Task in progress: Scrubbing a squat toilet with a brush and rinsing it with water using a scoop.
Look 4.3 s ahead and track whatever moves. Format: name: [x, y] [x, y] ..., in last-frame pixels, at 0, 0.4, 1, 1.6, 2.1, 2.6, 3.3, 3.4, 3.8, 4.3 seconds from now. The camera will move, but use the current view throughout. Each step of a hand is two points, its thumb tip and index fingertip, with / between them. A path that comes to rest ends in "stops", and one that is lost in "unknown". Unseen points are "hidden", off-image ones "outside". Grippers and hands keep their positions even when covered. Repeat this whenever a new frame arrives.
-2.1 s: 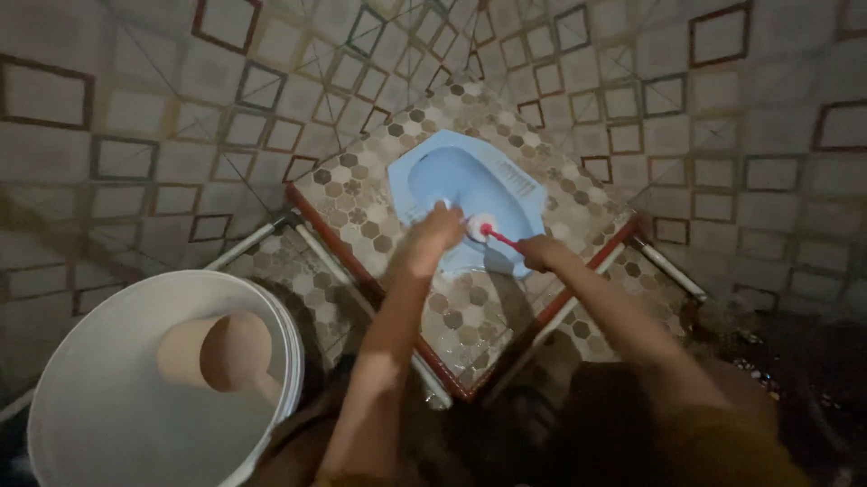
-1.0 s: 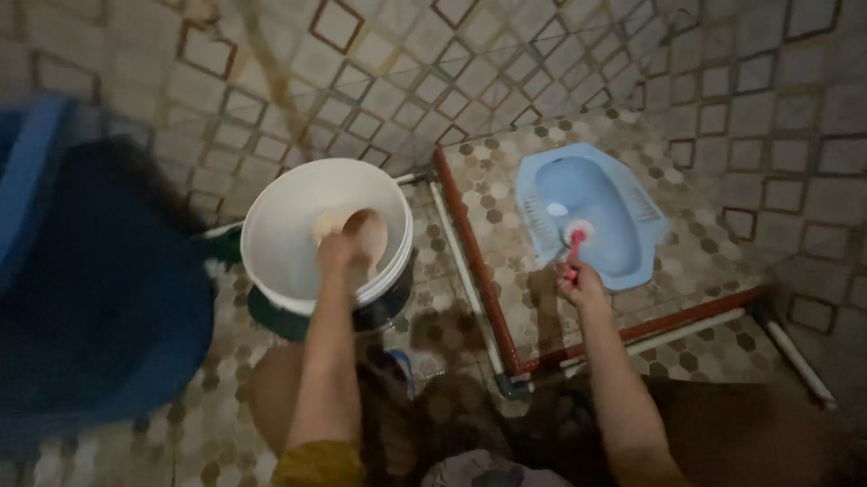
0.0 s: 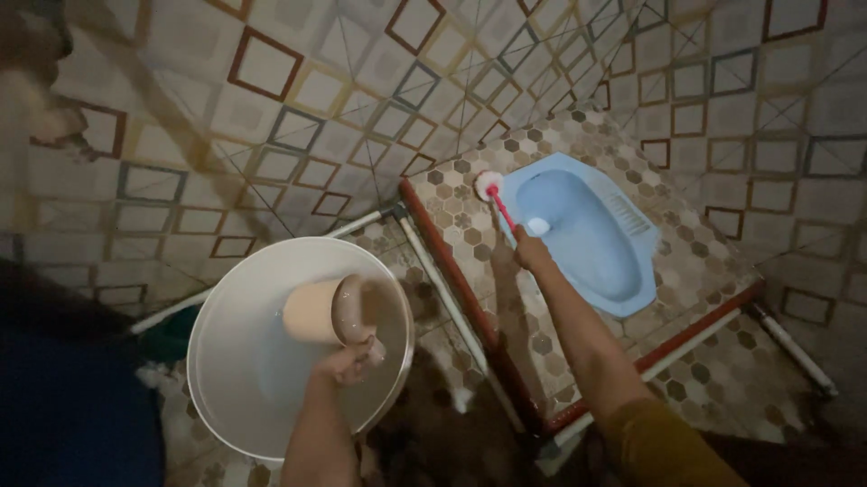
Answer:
pink toilet brush with white bristles: [503, 211] [541, 269] [520, 294] [513, 289] [466, 225] [521, 258] [563, 303] [533, 251] [531, 297] [506, 195]
peach plastic water scoop: [332, 313] [332, 315] [330, 322] [292, 316] [255, 301] [351, 222] [422, 221] [417, 221] [393, 210] [403, 210]
left hand: [370, 333]/[374, 338] [368, 377]/[355, 379] [364, 347]/[355, 353] [300, 320]/[306, 335] [279, 324]/[291, 334] [367, 251]/[367, 247] [451, 249]/[450, 252] [448, 247]/[449, 254] [434, 237]/[434, 242] [442, 240]/[438, 232]
right hand: [517, 243]/[515, 229] [586, 306]/[568, 278] [561, 337]/[549, 300] [566, 328]/[542, 300] [494, 263]/[486, 239] [552, 288]/[539, 265] [609, 351]/[590, 314] [572, 297]/[557, 266] [576, 351]/[566, 310] [514, 231]/[515, 205]

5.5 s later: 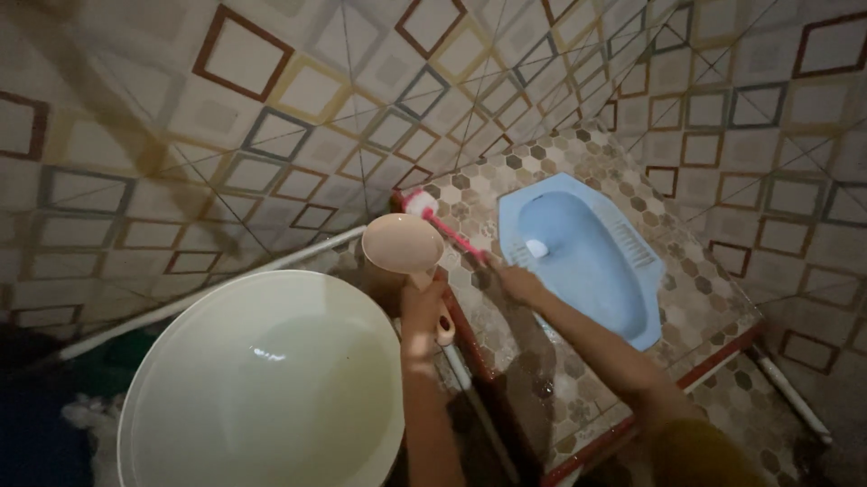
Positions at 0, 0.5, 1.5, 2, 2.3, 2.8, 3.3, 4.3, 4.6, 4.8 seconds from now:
pink toilet brush with white bristles: [451, 233] [436, 228] [501, 273] [488, 259] [487, 256] [477, 246] [472, 282] [512, 306] [494, 306] [499, 303]
peach plastic water scoop: [405, 253] [387, 253] [384, 241] [413, 210] [425, 176] [405, 123] [184, 286] [268, 351] [291, 342] [286, 339]
left hand: [440, 283]/[439, 271] [426, 282]/[430, 279] [427, 288]/[425, 283] [454, 239]/[429, 233] [441, 222]/[423, 213] [416, 223]/[391, 173] [246, 346]/[187, 323] [298, 357]/[292, 361] [313, 365]/[307, 375] [288, 346]/[284, 357]
right hand: [509, 260]/[509, 241] [475, 259]/[478, 248] [543, 324]/[528, 287] [516, 294]/[506, 271] [513, 292]/[503, 267] [486, 296]/[489, 279] [459, 332]/[480, 295] [540, 350]/[533, 323] [505, 349]/[505, 326] [501, 341]/[505, 318]

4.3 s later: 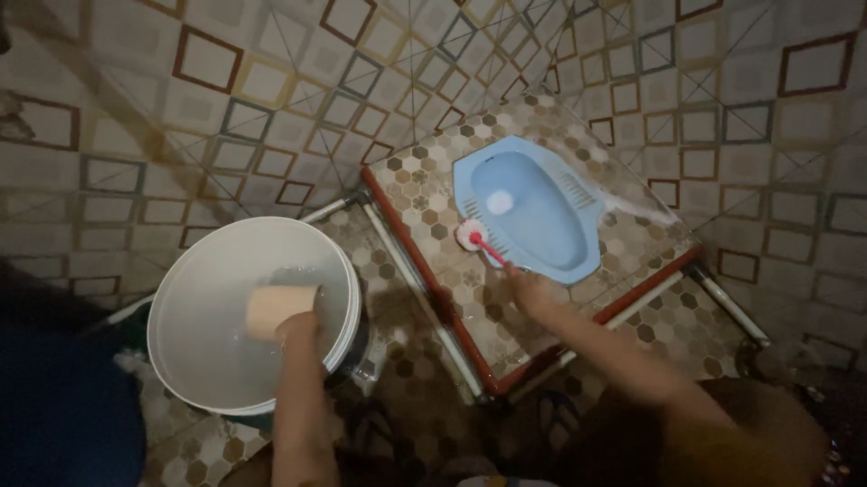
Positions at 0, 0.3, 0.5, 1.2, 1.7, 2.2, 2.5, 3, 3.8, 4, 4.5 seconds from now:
pink toilet brush with white bristles: [489, 250] [476, 256] [480, 253] [475, 243] [470, 231] [459, 233] [457, 230] [459, 225] [457, 222] [464, 225] [472, 228]
peach plastic water scoop: [283, 311] [301, 298] [294, 287] [284, 187] [413, 215] [377, 216] [368, 163] [409, 77] [295, 148] [266, 202] [270, 306]
left hand: [309, 314]/[305, 320] [322, 316]/[318, 326] [297, 293]/[294, 300] [299, 231]/[303, 238] [415, 228]/[418, 235] [420, 223]/[415, 228] [425, 190]/[383, 179] [428, 141]/[411, 115] [333, 218]/[297, 193] [294, 265]/[265, 256] [301, 316]/[299, 319]
right hand: [518, 284]/[509, 262] [490, 293]/[488, 272] [486, 286]/[487, 266] [474, 273]/[474, 271] [473, 252]/[482, 255] [460, 256]/[461, 256] [460, 244]/[456, 237] [462, 248]/[464, 250] [459, 248]/[462, 253] [467, 254]/[471, 256] [485, 241]/[487, 244]

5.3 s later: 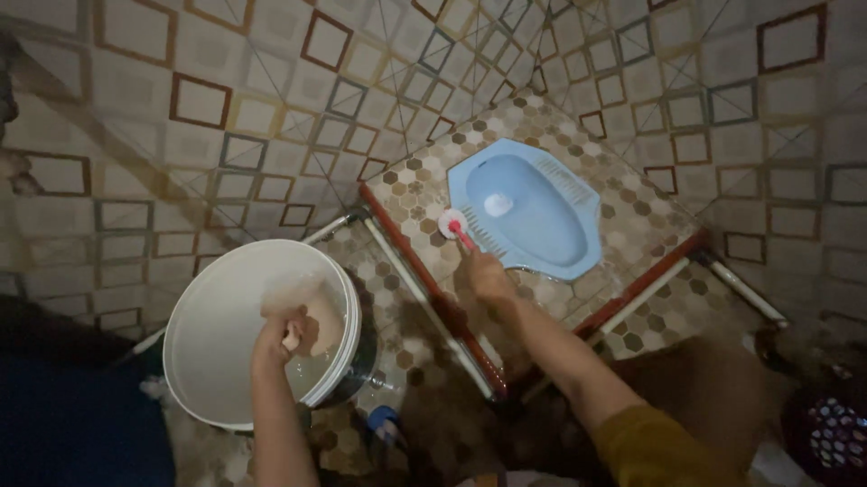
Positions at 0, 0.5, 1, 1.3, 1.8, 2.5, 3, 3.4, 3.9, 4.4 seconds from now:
pink toilet brush with white bristles: [465, 239] [463, 241] [459, 241] [453, 238] [443, 236] [447, 231] [451, 237] [460, 243] stops
peach plastic water scoop: [298, 308] [222, 247] [368, 218] [393, 244] [357, 194] [335, 113] [222, 263] [266, 347] [279, 364] [281, 306]
left hand: [297, 307]/[302, 309] [258, 275]/[263, 283] [381, 249]/[385, 255] [412, 253]/[392, 262] [396, 221]/[370, 209] [387, 180]/[351, 156] [245, 305]/[242, 318] [274, 344]/[271, 357] [303, 332]/[284, 343] [301, 321]/[299, 336]
right hand: [462, 264]/[471, 260] [468, 258]/[475, 259] [464, 256]/[471, 257] [462, 244]/[468, 251] [458, 246]/[461, 249] [459, 246]/[461, 247] [464, 252]/[468, 256] [471, 254]/[476, 257] [477, 258]/[482, 262] [483, 258]/[487, 263]

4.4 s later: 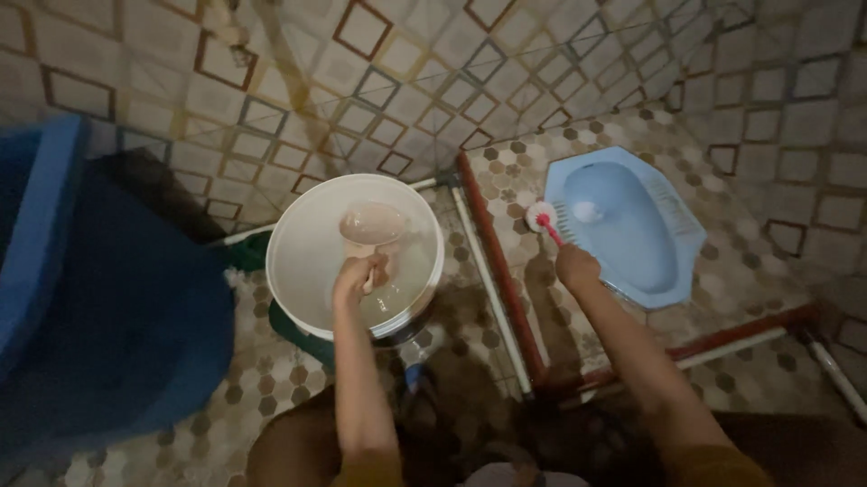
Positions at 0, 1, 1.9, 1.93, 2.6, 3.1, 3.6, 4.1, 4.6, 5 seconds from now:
pink toilet brush with white bristles: [553, 234] [629, 306] [680, 301] [678, 300] [664, 260] [655, 257] [610, 244] [574, 231] [586, 221] [576, 220]
peach plastic water scoop: [371, 235] [600, 239] [608, 147] [607, 142] [663, 150] [515, 113] [365, 257] [368, 285] [393, 263] [372, 200]
left hand: [383, 254]/[378, 268] [592, 268]/[577, 275] [622, 191]/[611, 180] [620, 188]/[610, 178] [632, 203]/[633, 190] [521, 194]/[504, 176] [399, 281]/[373, 287] [386, 263]/[379, 277] [388, 265]/[380, 280] [382, 237]/[377, 257]
right hand: [565, 254]/[567, 260] [649, 335]/[647, 330] [681, 325]/[683, 319] [679, 324]/[681, 319] [667, 292]/[671, 278] [661, 293]/[670, 282] [629, 272]/[618, 272] [607, 264]/[594, 266] [619, 266]/[598, 275] [603, 268]/[588, 266]

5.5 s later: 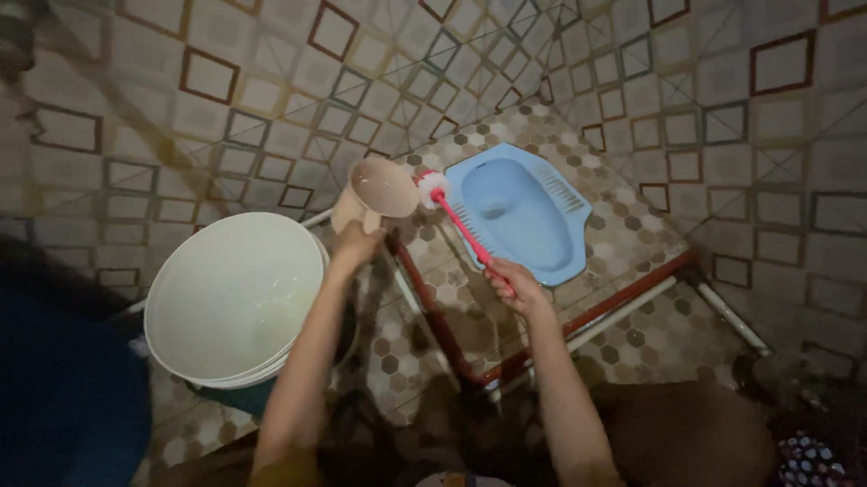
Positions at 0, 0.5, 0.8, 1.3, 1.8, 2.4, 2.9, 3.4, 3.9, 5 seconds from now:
pink toilet brush with white bristles: [461, 227] [467, 252] [474, 256] [490, 246] [589, 265] [523, 253] [436, 257] [437, 260] [434, 255] [519, 245]
peach plastic water scoop: [375, 198] [387, 200] [401, 188] [454, 177] [558, 182] [250, 228] [245, 313] [303, 319] [300, 291] [455, 195]
left hand: [384, 229]/[368, 233] [407, 229]/[389, 228] [409, 227]/[400, 217] [446, 229]/[444, 216] [520, 240]/[526, 223] [268, 257]/[244, 267] [282, 322]/[266, 328] [325, 320]/[326, 324] [285, 296]/[285, 308] [453, 222]/[434, 222]
right hand: [492, 261]/[488, 269] [486, 281]/[485, 286] [489, 280]/[489, 286] [498, 274]/[493, 274] [583, 293]/[592, 293] [545, 282]/[545, 265] [462, 277]/[460, 270] [470, 281]/[467, 275] [459, 278]/[462, 278] [526, 288]/[533, 266]

